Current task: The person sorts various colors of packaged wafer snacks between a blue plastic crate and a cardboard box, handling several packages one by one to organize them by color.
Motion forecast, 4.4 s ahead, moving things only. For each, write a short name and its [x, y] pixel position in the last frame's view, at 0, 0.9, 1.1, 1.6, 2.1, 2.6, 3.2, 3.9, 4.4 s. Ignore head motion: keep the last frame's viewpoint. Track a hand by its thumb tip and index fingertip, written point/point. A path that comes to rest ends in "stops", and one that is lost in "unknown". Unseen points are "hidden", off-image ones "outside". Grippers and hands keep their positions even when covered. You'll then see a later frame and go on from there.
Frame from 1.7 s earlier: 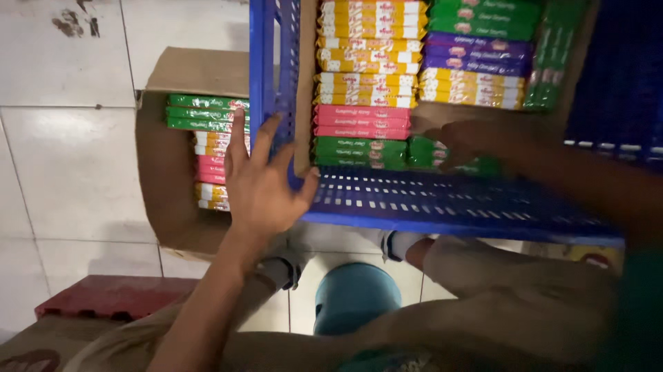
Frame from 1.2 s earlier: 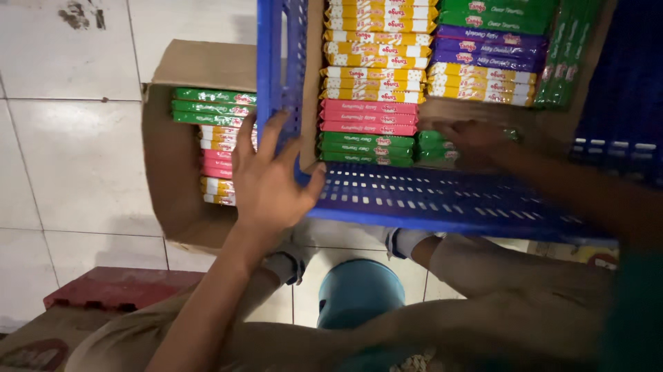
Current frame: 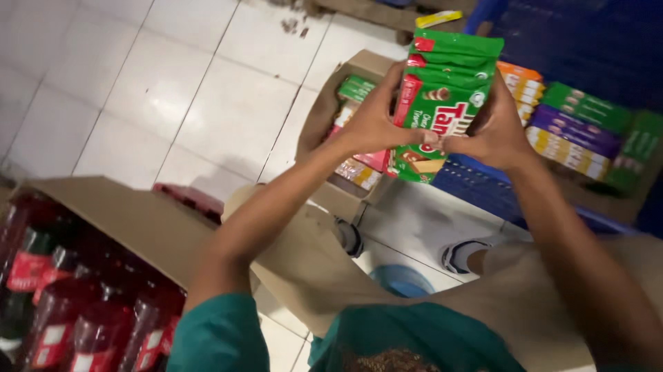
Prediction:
bunch of green wafer packs: [443, 103] [373, 96] stops
bunch of green wafer packs: [462, 158] [462, 158] [462, 158] [462, 158] [462, 158] [462, 158] [462, 158] [462, 158] [471, 139]
blue plastic crate: [580, 119] [507, 94] [511, 102] [526, 100] [589, 105] [579, 101] [572, 96] [576, 96] [580, 93]
left hand: [436, 139]/[426, 70] [377, 123]/[383, 113] [374, 127]/[391, 116] [358, 132]/[385, 117] [438, 131]/[443, 123] [463, 131]/[455, 123] [466, 125]/[458, 117] [470, 127]/[460, 109] [471, 127]/[458, 112]
right hand: [436, 145]/[460, 72] [415, 161]/[413, 114] [417, 166]/[420, 122] [413, 162]/[418, 119] [444, 126]/[442, 131] [501, 175]/[506, 172] [495, 181]/[492, 185] [502, 175]/[495, 173] [451, 136]/[465, 122]

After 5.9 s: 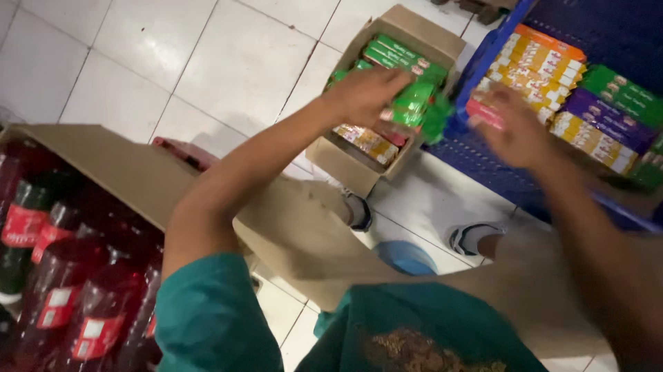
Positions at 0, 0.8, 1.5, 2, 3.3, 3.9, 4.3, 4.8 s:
bunch of green wafer packs: [414, 105] [373, 101] [380, 103] [373, 94] stops
bunch of green wafer packs: [651, 165] [651, 165] [651, 165] [651, 165] outside outside outside [520, 71]
blue plastic crate: [590, 119] [579, 76] [625, 79] outside outside outside outside outside
left hand: [413, 142]/[416, 88] [387, 111]/[405, 92] [380, 113]/[404, 94] [499, 95]/[500, 85] [500, 123]/[497, 104] [525, 116]/[504, 103] [522, 113]/[508, 102] [504, 75]/[511, 53]
right hand: [480, 124]/[474, 100] [450, 132]/[455, 89] [453, 134]/[458, 90] [494, 130]/[498, 102] outside outside outside [538, 98]/[571, 37]

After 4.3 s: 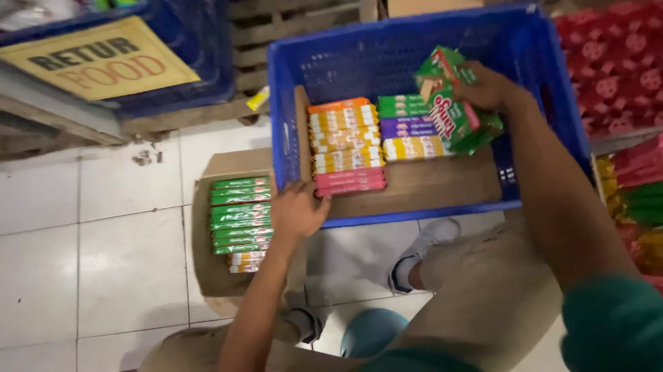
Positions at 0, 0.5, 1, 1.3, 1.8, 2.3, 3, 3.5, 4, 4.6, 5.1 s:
bunch of green wafer packs: [456, 101] [279, 203] [233, 248] [262, 279] [259, 265] [255, 266] [242, 240] stops
blue plastic crate: [425, 122] [381, 176] [341, 203] [335, 202] [337, 198] [342, 190] [348, 184] [354, 171] [403, 152] [380, 134] [370, 130]
left hand: [330, 198]/[320, 192] [266, 218]/[272, 188] [244, 281]/[207, 245] [262, 297]/[260, 265] [243, 266]/[252, 250] [253, 279]/[278, 240] [290, 266]/[284, 237] [296, 228]/[288, 204] [273, 202]/[274, 190] [321, 186]/[306, 177] [317, 184]/[302, 177]
right hand: [452, 98]/[460, 66] [302, 215]/[291, 165] [290, 243]/[277, 212] [291, 236]/[279, 209] [290, 235]/[280, 209] [294, 236]/[282, 205] [292, 237]/[279, 207] [297, 236]/[280, 207] [301, 210]/[294, 193] [383, 190]/[368, 175] [380, 187]/[374, 179]

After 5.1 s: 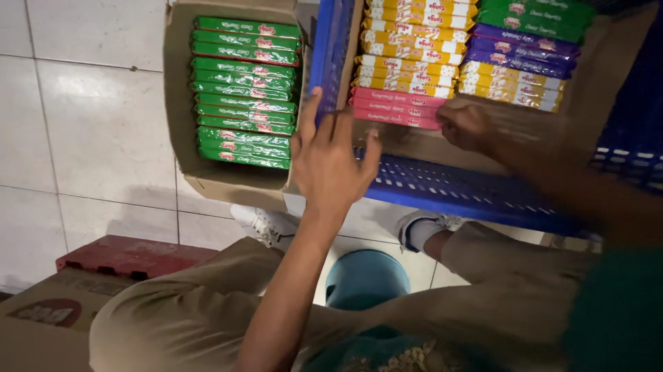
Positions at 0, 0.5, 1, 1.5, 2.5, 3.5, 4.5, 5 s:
bunch of pink wafer packs: [398, 109] [384, 109] [380, 124] outside [203, 63] [228, 35] [222, 31] [222, 31]
blue plastic crate: [502, 77] [504, 96] [498, 107] [516, 176] [424, 73] [435, 76] [563, 88] [537, 49]
left hand: [375, 137]/[355, 119] [370, 140]/[353, 126] [374, 141]/[359, 121] [367, 183]/[347, 102] [241, 86]/[227, 34] [244, 51]/outside [376, 131]/[362, 104] [366, 128]/[351, 89]
right hand: [438, 129]/[434, 115] [403, 106]/[393, 87] [394, 132]/[376, 81] [385, 185]/[467, 96] [291, 165]/[301, 145] [286, 173]/[292, 154] [476, 59]/[490, 38] [404, 96]/[396, 45]

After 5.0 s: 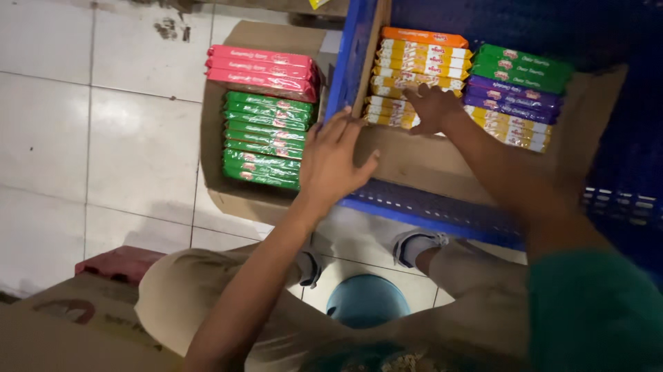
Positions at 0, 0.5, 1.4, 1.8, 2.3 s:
bunch of yellow wafer packs: [396, 114] [406, 117] [420, 147] [264, 159] [227, 152]
blue plastic crate: [513, 103] [500, 95] [545, 167] [476, 165] [451, 137]
left hand: [376, 158]/[365, 126] [378, 162]/[368, 127] [374, 156]/[347, 106] [277, 113]/[256, 92] [253, 124]/[200, 135]
right hand: [410, 136]/[404, 94] [401, 147]/[398, 107] [441, 134]/[448, 82] [382, 129]/[384, 86] [320, 209]/[306, 172]

